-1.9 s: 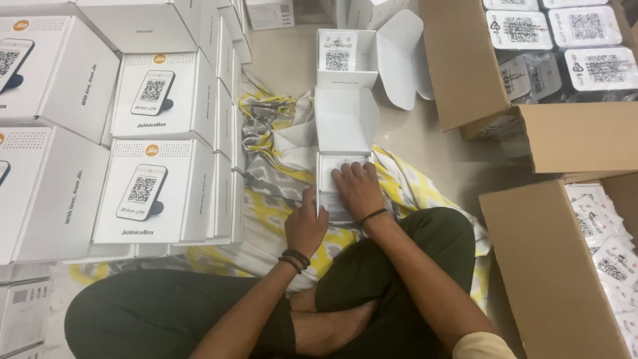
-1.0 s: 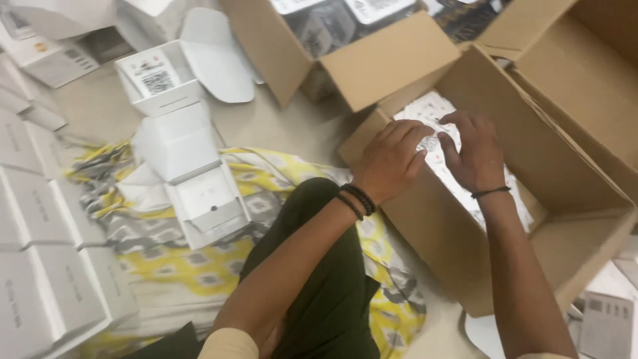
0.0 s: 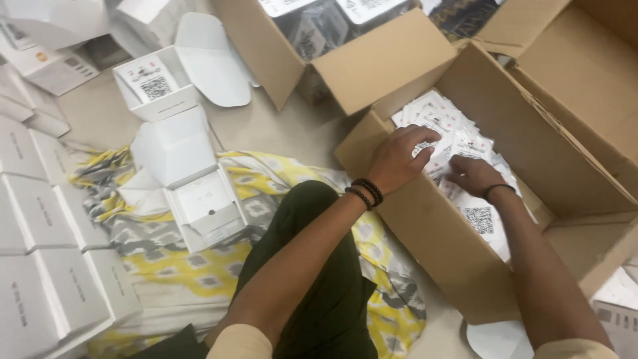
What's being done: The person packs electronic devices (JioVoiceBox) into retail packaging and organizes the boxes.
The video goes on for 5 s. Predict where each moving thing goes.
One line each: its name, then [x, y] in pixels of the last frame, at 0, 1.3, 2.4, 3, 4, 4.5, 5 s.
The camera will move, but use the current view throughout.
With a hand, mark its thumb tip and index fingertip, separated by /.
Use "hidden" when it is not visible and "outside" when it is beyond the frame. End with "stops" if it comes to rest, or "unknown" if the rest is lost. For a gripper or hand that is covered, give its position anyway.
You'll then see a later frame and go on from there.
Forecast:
white JioVoiceBox retail box: [204, 206] [204, 206] [204, 206] [210, 189] [218, 188] stops
plastic-wrapped QR speaker device: [312, 37] [315, 30] [199, 176] [212, 191] [216, 190] stops
left hand: [430, 149]/[436, 138] [301, 38]/[297, 18] [201, 196]/[184, 178] [237, 223]/[206, 189] [237, 217]/[209, 183] [226, 150]/[208, 139] [448, 130]/[450, 109]
right hand: [448, 177]/[452, 168] [333, 32]/[340, 18] [218, 151]/[218, 131] [240, 171]/[239, 143] [247, 212]/[238, 171] [248, 180]/[268, 133] [461, 131]/[467, 114]

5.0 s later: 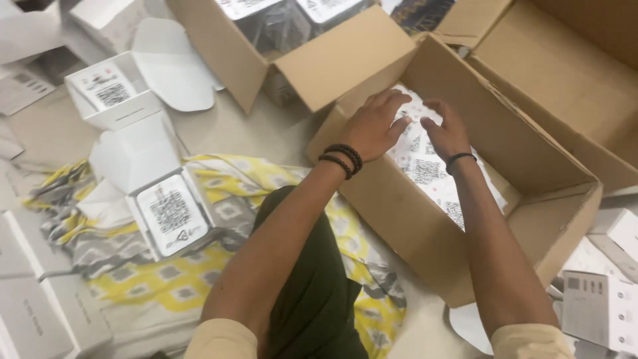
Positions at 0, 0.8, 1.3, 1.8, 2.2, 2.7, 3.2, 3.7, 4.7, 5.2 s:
white JioVoiceBox retail box: [171, 209] [171, 209] [171, 209] [171, 209] [171, 209] [179, 203] [143, 208] [140, 213] [161, 204] [159, 211]
white QR code card: [417, 125] [360, 84] [217, 195] [222, 200] [221, 203] [226, 210] stops
left hand: [408, 120]/[408, 99] [315, 101]/[316, 84] [191, 207]/[158, 189] [187, 207]/[152, 193] [182, 207]/[148, 195] [101, 148]/[126, 146] [140, 199]/[114, 175] [166, 209]/[123, 184] [171, 211]/[129, 181] [167, 211]/[127, 187]
right hand: [424, 120]/[428, 103] [372, 84]/[377, 59] [217, 199]/[212, 155] [216, 191]/[213, 150] [216, 203]/[211, 158] [193, 108]/[191, 122] [197, 152]/[188, 143] [188, 165]/[175, 155] [226, 189]/[223, 172] [215, 183]/[219, 168]

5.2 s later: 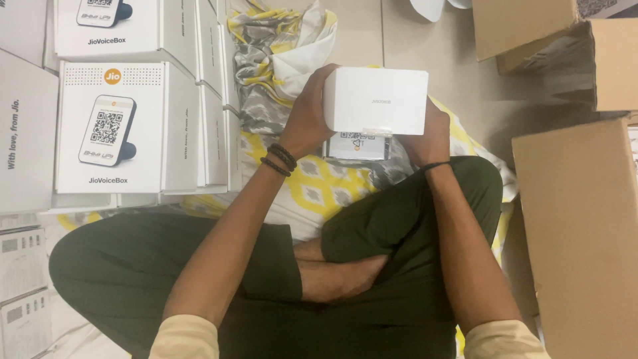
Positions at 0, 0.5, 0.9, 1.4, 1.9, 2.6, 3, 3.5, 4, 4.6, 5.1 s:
white JioVoiceBox retail box: [369, 112] [372, 115] [368, 119] [370, 125] [363, 134] [376, 126] [367, 120] [370, 120] [369, 105] [370, 94] [371, 93]
left hand: [349, 112]/[337, 67] [343, 117]/[340, 70] [342, 137]/[336, 76] [339, 151]/[331, 89] [323, 160]/[330, 105] [344, 136]/[340, 103] [356, 127]/[323, 88] [363, 168]/[328, 84] [348, 122]/[322, 74] [339, 87]/[325, 65] [331, 81]/[328, 57]
right hand: [394, 113]/[405, 101] [385, 128]/[404, 92] [393, 126]/[402, 99] [384, 165]/[391, 149] [416, 169]/[407, 115] [399, 144]/[409, 107] [398, 104]/[405, 82] [403, 103]/[401, 90] [396, 110]/[410, 76] [421, 88]/[414, 65] [421, 83]/[419, 60]

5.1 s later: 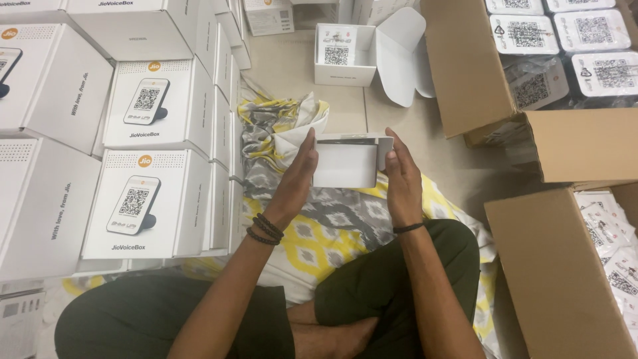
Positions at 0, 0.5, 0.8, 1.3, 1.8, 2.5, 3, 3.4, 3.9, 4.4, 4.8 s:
white JioVoiceBox retail box: [348, 161] [347, 158] [346, 160] [346, 159] [346, 176] [344, 176] [341, 172] [336, 144] [122, 94] [99, 89] [116, 96]
left hand: [311, 152]/[310, 130] [314, 156]/[315, 130] [311, 158]/[316, 137] [322, 177]/[311, 131] [333, 194]/[315, 147] [326, 211]/[322, 172] [330, 208]/[321, 166] [320, 193]/[307, 146] [112, 167]/[96, 116] [90, 158]/[58, 105] outside
right hand: [390, 151]/[388, 131] [388, 149]/[385, 132] [393, 156]/[380, 149] [375, 179]/[375, 142] [369, 193]/[378, 149] [351, 214]/[361, 174] [344, 207]/[356, 162] [338, 195]/[365, 147] [193, 158]/[183, 103] [169, 149]/[159, 102] outside

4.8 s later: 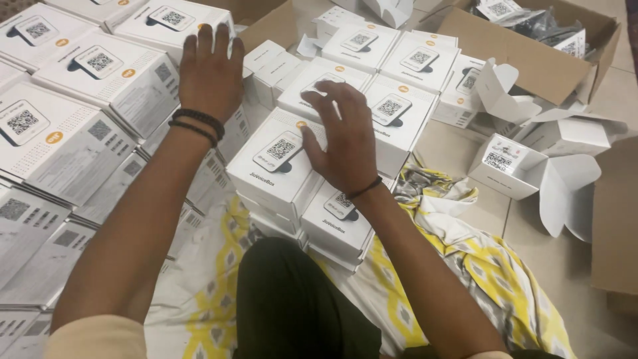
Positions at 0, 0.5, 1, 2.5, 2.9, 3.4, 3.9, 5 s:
white JioVoiceBox retail box: [179, 32] [232, 15] [517, 194] [437, 278] [438, 274] [447, 272] [464, 255] [454, 241]
left hand: [238, 76]/[237, 45] [229, 56]/outside [450, 224]/[479, 222] [436, 279]/[435, 234] [436, 267]/[430, 231] [437, 280]/[441, 230] [446, 251]/[444, 223] [433, 266]/[406, 217]
right hand: [308, 130]/[307, 96] [329, 134]/[337, 99] [591, 201]/[532, 166] [458, 266]/[467, 257] [452, 276]/[462, 248] [462, 284]/[466, 249] [494, 265]/[497, 251] [477, 272]/[454, 251]

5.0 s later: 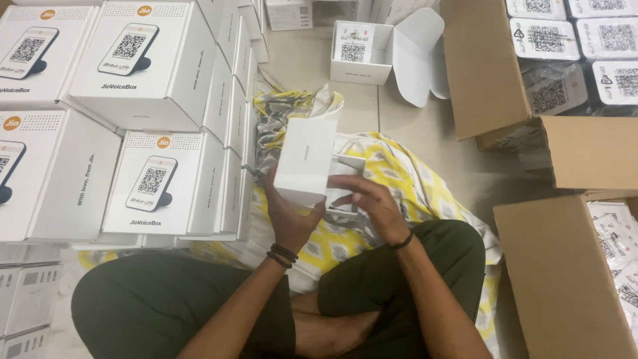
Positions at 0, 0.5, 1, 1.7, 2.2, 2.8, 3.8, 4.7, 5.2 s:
white JioVoiceBox retail box: [321, 175] [333, 183] [330, 186] [333, 172] [359, 169] [368, 155] stops
plastic-wrapped QR speaker device: [618, 83] [618, 83] [618, 83] [618, 83] [618, 83] [618, 83] [579, 91] [540, 98] [408, 152]
left hand: [324, 202]/[274, 166] [279, 144]/[260, 130] [304, 170]/[293, 154] [322, 187]/[323, 173] [380, 177]/[386, 158] [561, 155]/[576, 140] [569, 96]/[547, 95] [504, 89]/[505, 77] [378, 144]/[387, 121]
right hand: [356, 194]/[334, 179] [353, 228]/[346, 229] [342, 206]/[327, 184] [336, 185]/[339, 174] [397, 191]/[390, 170] [584, 159]/[594, 146] [566, 96]/[578, 94] [571, 96]/[573, 86] [416, 138]/[422, 119]

